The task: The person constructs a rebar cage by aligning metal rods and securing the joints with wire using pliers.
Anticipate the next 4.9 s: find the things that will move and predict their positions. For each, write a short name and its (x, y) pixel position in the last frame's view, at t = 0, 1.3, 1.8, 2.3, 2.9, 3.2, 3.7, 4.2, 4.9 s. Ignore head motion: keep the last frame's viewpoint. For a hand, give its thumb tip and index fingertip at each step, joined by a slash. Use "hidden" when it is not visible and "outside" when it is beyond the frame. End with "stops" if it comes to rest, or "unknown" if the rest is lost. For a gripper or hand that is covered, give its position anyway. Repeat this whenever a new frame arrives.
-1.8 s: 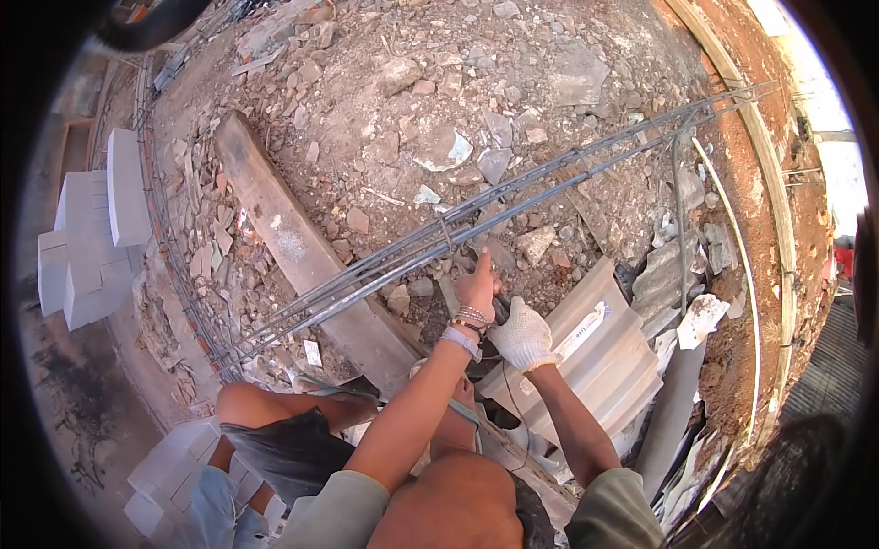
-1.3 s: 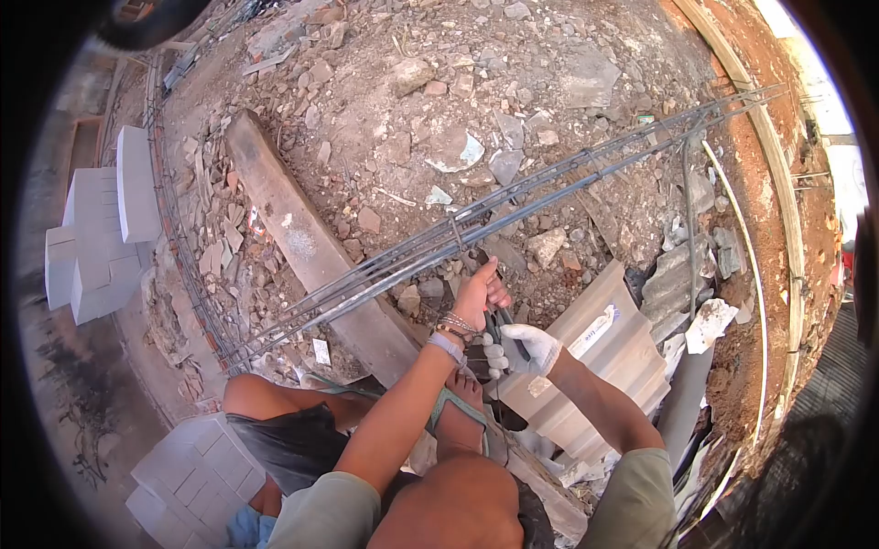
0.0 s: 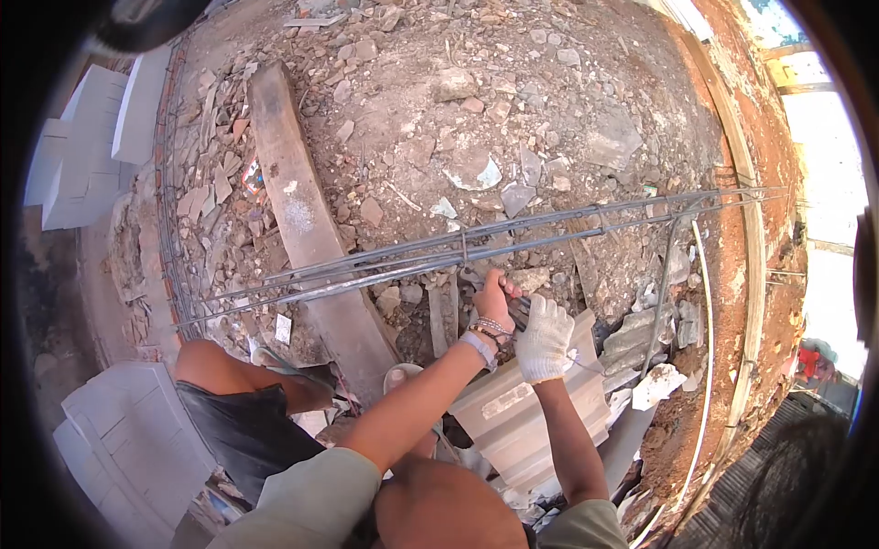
pliers with black and orange handles: (515, 302) (517, 268) (518, 283) (517, 314) (501, 312) (510, 318) (486, 346) (485, 327) (464, 323)
thin tie wire: (582, 365) hidden hidden hidden (555, 407) (548, 410) (534, 413) (510, 419) (472, 413)
left hand: (500, 268)/(501, 282) (426, 272)/(415, 238) (512, 314)/(492, 303) (513, 279)/(514, 294) (500, 283)/(506, 292) (503, 269)/(510, 295) (499, 289)/(488, 309) (502, 294)/(500, 303) (483, 309)/(482, 304)
right hand: (523, 327)/(534, 302) (541, 278)/(540, 260) (543, 294)/(543, 275) (518, 344)/(539, 313) (515, 342)/(526, 336) (513, 343)/(535, 332) (501, 345)/(481, 360) (475, 357)/(478, 352) (457, 354)/(460, 346)

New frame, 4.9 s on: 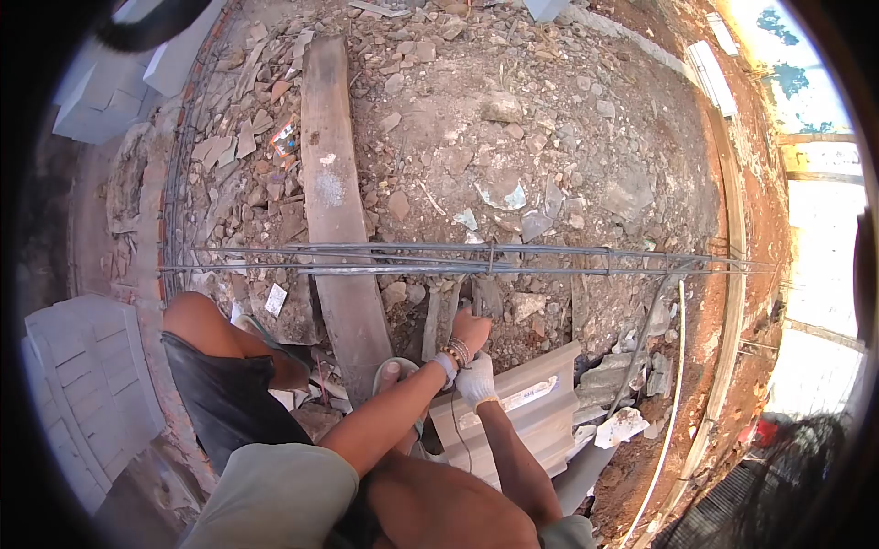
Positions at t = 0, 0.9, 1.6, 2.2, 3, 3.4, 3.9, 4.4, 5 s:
pliers with black and orange handles: (468, 329) (489, 376) (515, 426) (506, 416) (509, 410) (513, 404) stops
thin tie wire: (456, 419) (474, 438) (499, 393) (473, 427) (479, 429) (456, 411) (433, 346) (440, 340) (457, 427)
left hand: (486, 320)/(485, 315) (505, 343)/(502, 365) (504, 405)/(502, 419) (498, 397)/(482, 400) (493, 398)/(484, 410) (466, 385)/(459, 394) (429, 328)/(433, 321) (432, 320)/(442, 325) (450, 332)/(450, 339)
right hand: (452, 359)/(455, 352) (465, 397)/(457, 397) (510, 453)/(497, 452) (471, 434)/(474, 424) (504, 417)/(524, 411) (472, 366)/(463, 357) (447, 337)/(438, 326) (452, 345)/(440, 342) (449, 359)/(433, 364)

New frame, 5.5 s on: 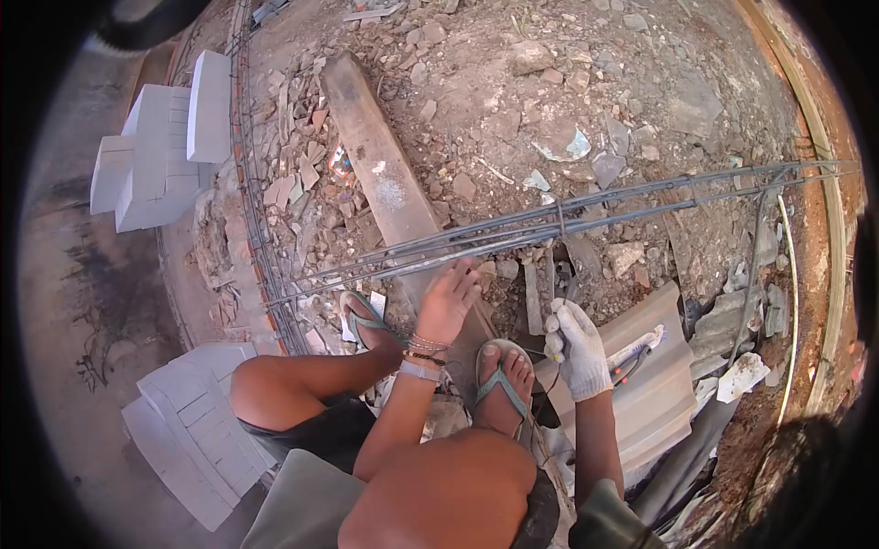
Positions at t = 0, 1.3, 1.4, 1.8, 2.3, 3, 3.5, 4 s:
thin tie wire: (549, 382) (537, 371) (533, 370) (517, 364) (526, 358) (524, 349) (517, 289) (496, 270)
left hand: (446, 272)/(460, 263) (400, 243)/(414, 249) (400, 246)/(415, 251) (380, 285)/(384, 290) (403, 276)/(381, 269) (403, 279)/(389, 274) (410, 278)/(389, 265) (484, 257)/(473, 243)
right hand: (565, 308)/(555, 305) (542, 298)/(532, 299) (541, 297)/(531, 297) (497, 307)/(489, 305) (507, 294)/(498, 295) (511, 293)/(502, 291) (515, 274)/(511, 265) (504, 268)/(498, 259)

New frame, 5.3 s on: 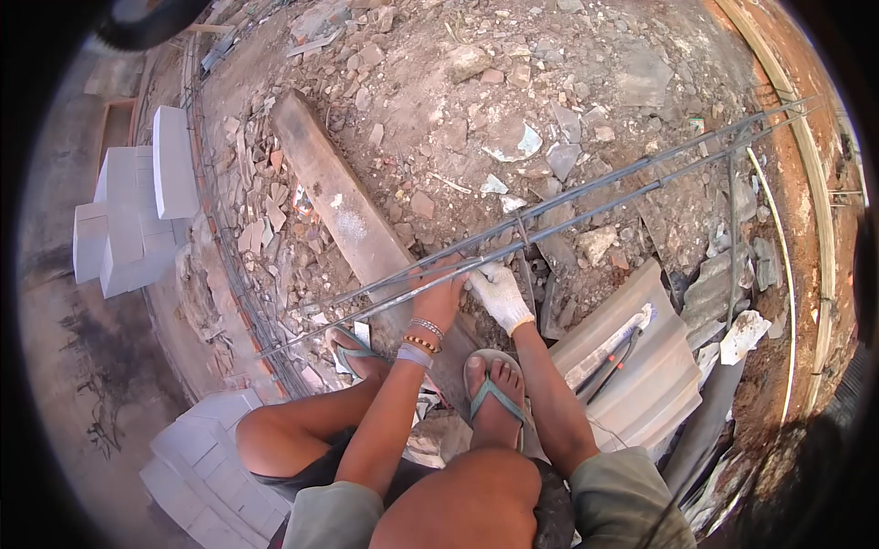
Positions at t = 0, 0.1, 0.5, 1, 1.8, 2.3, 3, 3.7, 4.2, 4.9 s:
pliers with black and orange handles: (614, 361) (614, 361) (614, 361) (614, 361) (614, 361) (614, 361) (617, 362) (615, 357) (608, 363) (516, 327)
thin tie wire: (466, 274) (467, 275) (468, 273) (468, 273) (474, 277) (477, 285) (553, 381) (561, 411) (556, 413) (558, 431)
left hand: (464, 275)/(460, 262) (466, 274)/(463, 261) (466, 275)/(465, 265) (461, 289)/(463, 269) (473, 277)/(469, 294) (472, 276)/(473, 287) (472, 275)/(483, 287) (473, 280)/(481, 292) (475, 284)/(483, 294) (474, 285)/(482, 300)
right hand: (471, 274)/(465, 278) (471, 273)/(468, 280) (471, 270)/(468, 274) (474, 274)/(473, 279) (472, 279)/(471, 278) (481, 297)/(479, 291) (599, 360)/(628, 355) (607, 350)/(628, 356) (601, 371)/(605, 361) (524, 352)/(515, 335)

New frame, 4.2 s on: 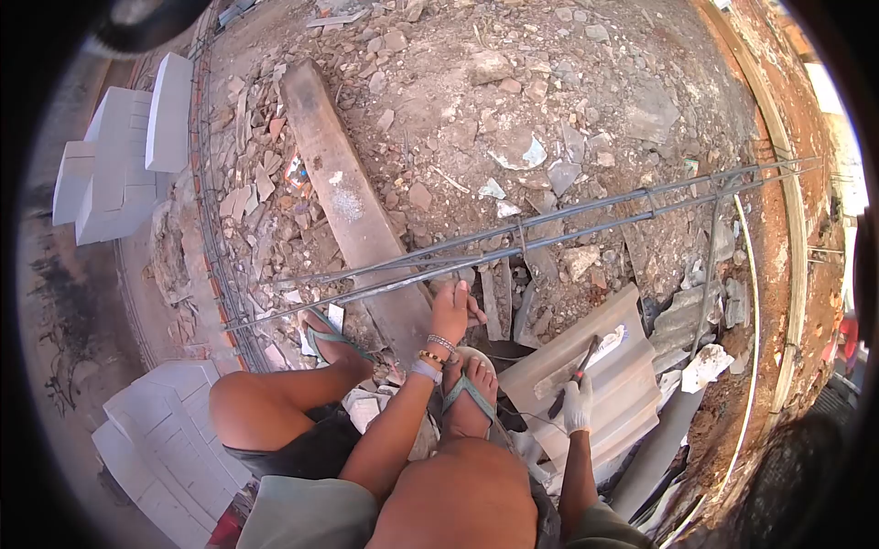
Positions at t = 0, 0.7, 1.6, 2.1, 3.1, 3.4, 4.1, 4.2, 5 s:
pliers with black and orange handles: (577, 375) (498, 328) (487, 315) (489, 313) (483, 308) (486, 317) stops
thin tie wire: (529, 416) (529, 434) (533, 435) (535, 435) (537, 436) (539, 443) (544, 452) (544, 452) (539, 430)
right hand: (569, 381)/(574, 373) (503, 354)/(494, 336) (499, 330)/(492, 301) (499, 340)/(486, 312) (482, 327)/(488, 315) (472, 335)/(482, 328) (488, 340)/(480, 327) (488, 344)/(479, 326) (500, 343)/(493, 323)

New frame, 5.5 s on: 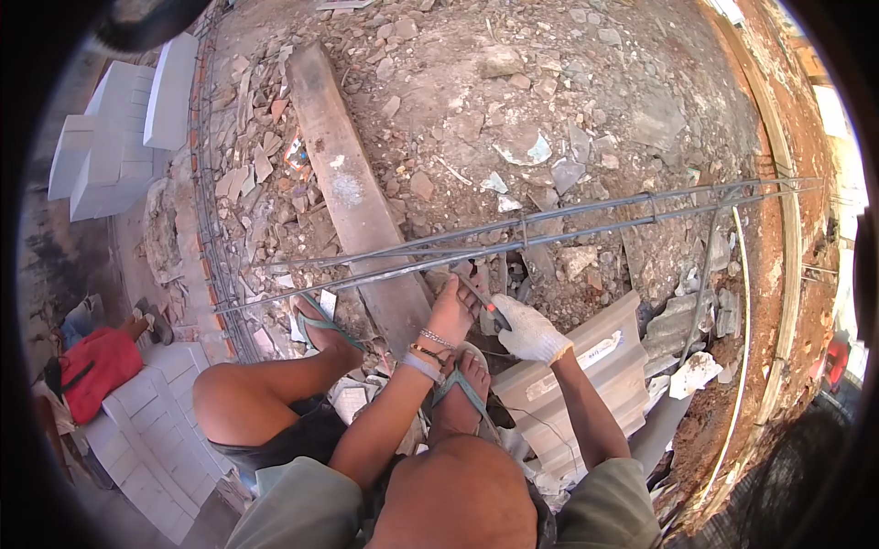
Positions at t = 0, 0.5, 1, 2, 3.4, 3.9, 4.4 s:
thin tie wire: (527, 414) (520, 422) (520, 416) (518, 404) (563, 411) (558, 414) (564, 402)
left hand: (451, 275)/(471, 272) (449, 276)/(472, 276) (477, 269)/(486, 278) (464, 261)/(478, 280) (487, 270)/(483, 292) (488, 270)/(489, 290) (472, 264)/(472, 270)
right hand: (507, 328)/(494, 304) (482, 328)/(490, 316) (492, 325)/(480, 321) (480, 330)/(477, 324) (482, 337)/(505, 310) (486, 344)/(501, 331) (497, 341)/(504, 318)

